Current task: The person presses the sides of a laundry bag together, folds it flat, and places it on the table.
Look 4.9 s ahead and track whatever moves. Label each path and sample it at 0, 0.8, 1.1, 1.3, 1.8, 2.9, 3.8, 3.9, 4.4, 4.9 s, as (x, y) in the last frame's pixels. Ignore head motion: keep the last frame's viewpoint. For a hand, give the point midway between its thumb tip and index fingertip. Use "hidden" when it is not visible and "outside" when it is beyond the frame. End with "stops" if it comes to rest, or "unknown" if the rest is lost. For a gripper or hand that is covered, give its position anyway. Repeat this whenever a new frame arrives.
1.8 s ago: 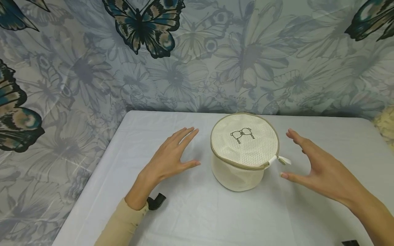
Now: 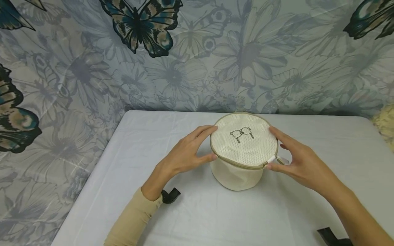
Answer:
round cream mesh laundry bag: (243, 150) (244, 152) (243, 153) (243, 153) (242, 154) (239, 157) (239, 160) stops
left hand: (223, 141) (227, 142) (228, 144) (229, 144) (228, 146) (228, 150) unknown
right hand: (274, 148) (272, 152) (271, 153) (271, 154) (271, 154) (267, 157) (264, 161) (264, 161) (263, 163) (262, 165)

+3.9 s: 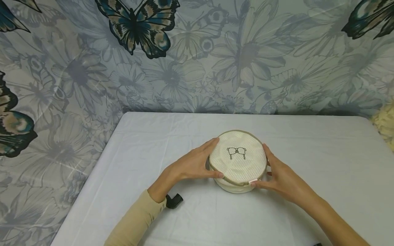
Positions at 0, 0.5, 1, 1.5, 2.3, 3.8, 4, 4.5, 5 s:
right hand: (263, 162) (262, 164) (262, 166) (260, 166) (247, 166) (244, 171) unknown

